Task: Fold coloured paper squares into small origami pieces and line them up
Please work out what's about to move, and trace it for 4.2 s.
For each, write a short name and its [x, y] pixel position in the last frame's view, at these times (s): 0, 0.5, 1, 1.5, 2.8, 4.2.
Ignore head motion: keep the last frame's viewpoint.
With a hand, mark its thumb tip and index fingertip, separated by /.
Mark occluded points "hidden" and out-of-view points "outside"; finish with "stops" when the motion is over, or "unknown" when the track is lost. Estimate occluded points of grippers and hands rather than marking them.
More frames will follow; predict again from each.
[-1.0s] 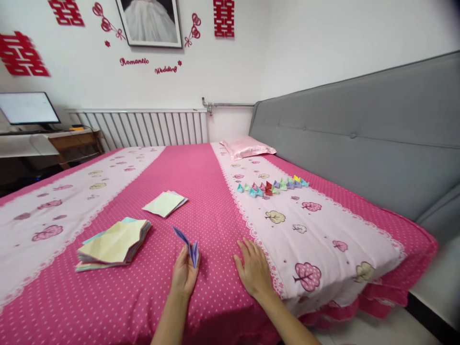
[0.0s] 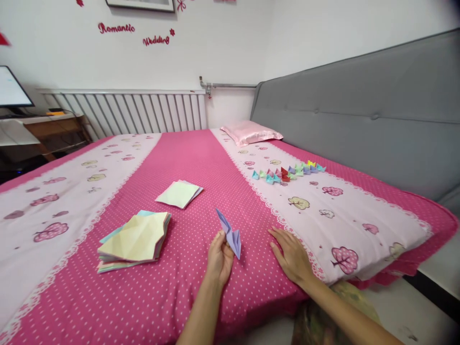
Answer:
purple folded origami paper: [231, 236] [232, 237] [230, 234] [232, 224] [242, 185] [246, 190]
left hand: [224, 233]/[224, 233] [226, 233]/[227, 233] [226, 232]/[226, 232] [228, 225]/[229, 224] [239, 186]/[239, 185] [242, 188]/[243, 187]
right hand: [272, 244]/[268, 231] [273, 246]/[269, 233] [274, 246]/[270, 233] [276, 244]/[271, 234] [244, 189]/[243, 181] [247, 181]/[246, 183]

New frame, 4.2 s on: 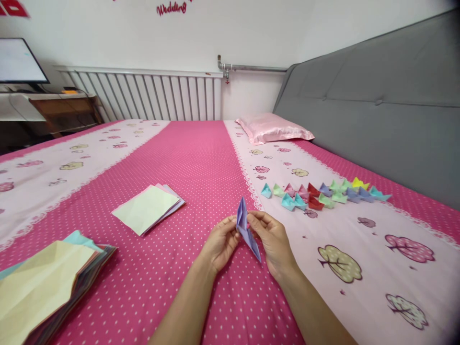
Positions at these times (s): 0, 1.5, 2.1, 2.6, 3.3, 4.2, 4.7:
purple folded origami paper: [246, 228] [247, 226] [250, 229] [265, 227] [248, 235] [244, 231] [242, 235]
left hand: [240, 220]/[242, 218] [237, 216]/[237, 214] [241, 218]/[242, 217] [263, 235]/[256, 213] [240, 236]/[250, 215] [244, 225]/[239, 205] [244, 221]/[243, 231]
right hand: [249, 216]/[248, 215] [249, 218]/[249, 209] [242, 227]/[243, 217] [257, 226]/[255, 214] [253, 231]/[243, 211] [250, 222]/[252, 203] [247, 225]/[247, 216]

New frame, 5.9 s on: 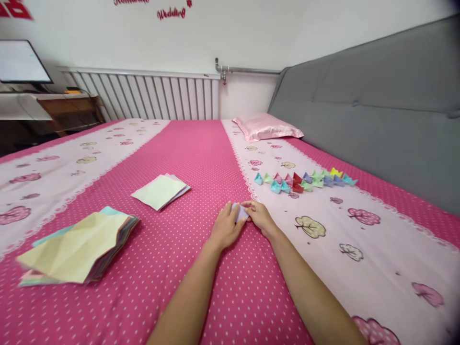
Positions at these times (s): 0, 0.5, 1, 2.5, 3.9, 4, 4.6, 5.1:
purple folded origami paper: [241, 214] [226, 288] [229, 284] [227, 288] [228, 287] stops
left hand: [245, 219]/[239, 205] [225, 317]/[225, 280] [230, 328]/[227, 277] [228, 338]/[222, 282] [213, 296]/[218, 278] [213, 296]/[218, 278] [212, 290]/[218, 280] [209, 280]/[210, 282]
right hand: [245, 209]/[241, 206] [234, 274]/[227, 268] [232, 281]/[228, 262] [230, 321]/[231, 278] [235, 315]/[233, 276] [234, 316]/[233, 276] [235, 304]/[229, 280] [236, 280]/[239, 281]

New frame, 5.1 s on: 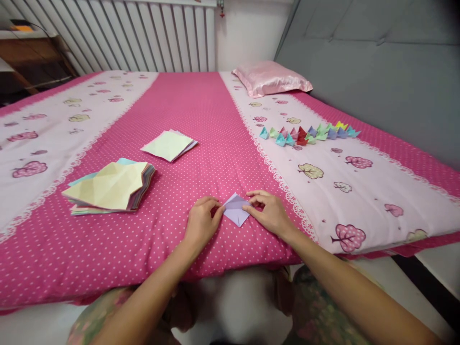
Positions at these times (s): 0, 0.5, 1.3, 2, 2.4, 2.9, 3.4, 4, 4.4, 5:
purple folded origami paper: [236, 209] [236, 209] [237, 208] [236, 209] [236, 207] [234, 209] [235, 202] [234, 206] [227, 212] [227, 212]
left hand: [223, 207]/[223, 208] [222, 207]/[223, 209] [229, 207]/[230, 206] [216, 211]/[224, 203] [218, 210]/[224, 203] [229, 206]/[228, 198] [230, 204]/[228, 200] [220, 207]/[227, 204] [211, 217]/[222, 208] [218, 218]/[224, 214]
right hand: [245, 206]/[246, 207] [246, 205]/[247, 201] [241, 206]/[240, 203] [256, 208]/[247, 203] [247, 203]/[246, 198] [240, 207]/[241, 196] [234, 209]/[237, 204] [246, 208]/[234, 206] [231, 234]/[228, 211] [236, 221]/[232, 212]

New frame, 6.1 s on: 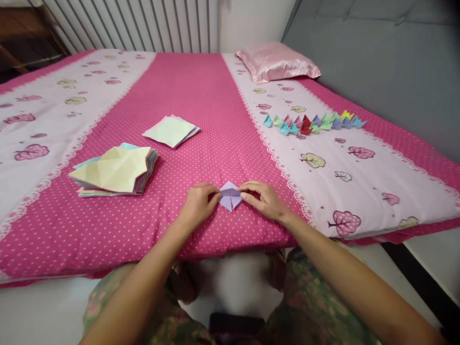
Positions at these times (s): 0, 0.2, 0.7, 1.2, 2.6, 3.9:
left hand: [221, 194]/[222, 197] [220, 193]/[218, 197] [219, 193]/[219, 194] [224, 199]/[231, 192] [232, 221]/[223, 192] [229, 208]/[231, 190]
right hand: [241, 196]/[235, 193] [237, 195]/[238, 194] [238, 193]/[240, 189] [235, 192]/[233, 191] [238, 199]/[237, 193] [238, 194]/[226, 189]

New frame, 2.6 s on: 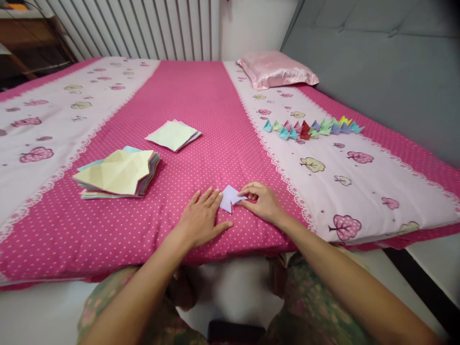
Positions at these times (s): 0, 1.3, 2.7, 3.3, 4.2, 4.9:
purple folded origami paper: [231, 198] [228, 197] [241, 207] [241, 206] [236, 198] [241, 213]
left hand: [233, 223]/[224, 195] [230, 210]/[231, 193] [234, 206]/[232, 206] [234, 204]/[233, 208] [240, 207]/[239, 211] [240, 206]/[233, 216]
right hand: [238, 201]/[238, 196] [239, 197]/[226, 192] [236, 206]/[236, 204] [236, 207]/[239, 196] [235, 199]/[236, 192] [240, 191]/[250, 206]

